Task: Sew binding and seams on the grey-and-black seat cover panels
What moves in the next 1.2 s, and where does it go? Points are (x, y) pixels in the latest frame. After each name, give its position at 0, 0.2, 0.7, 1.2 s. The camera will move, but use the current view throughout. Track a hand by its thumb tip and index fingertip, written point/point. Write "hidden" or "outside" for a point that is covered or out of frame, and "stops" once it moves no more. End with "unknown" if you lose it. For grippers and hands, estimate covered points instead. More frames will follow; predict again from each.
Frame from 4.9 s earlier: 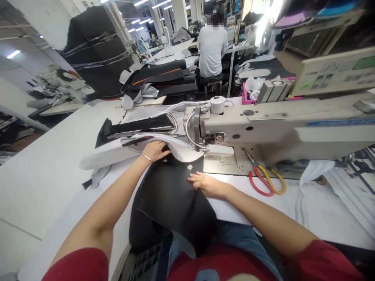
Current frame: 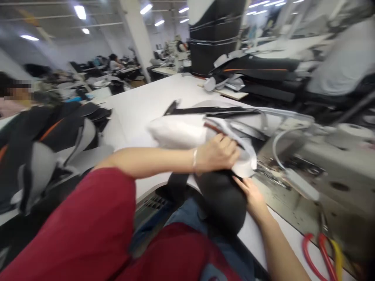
grey-and-black seat cover with white binding: (214, 129) (202, 138) (206, 136) (208, 138)
black leather panel: (220, 195) (219, 198) (225, 202) (224, 200)
left hand: (236, 147)/(233, 150) (205, 164)/(202, 168) (237, 180)/(242, 177) (239, 179)/(244, 183)
right hand: (237, 192)/(233, 178) (238, 192)/(237, 176) (243, 189)/(239, 191) (237, 191)/(234, 189)

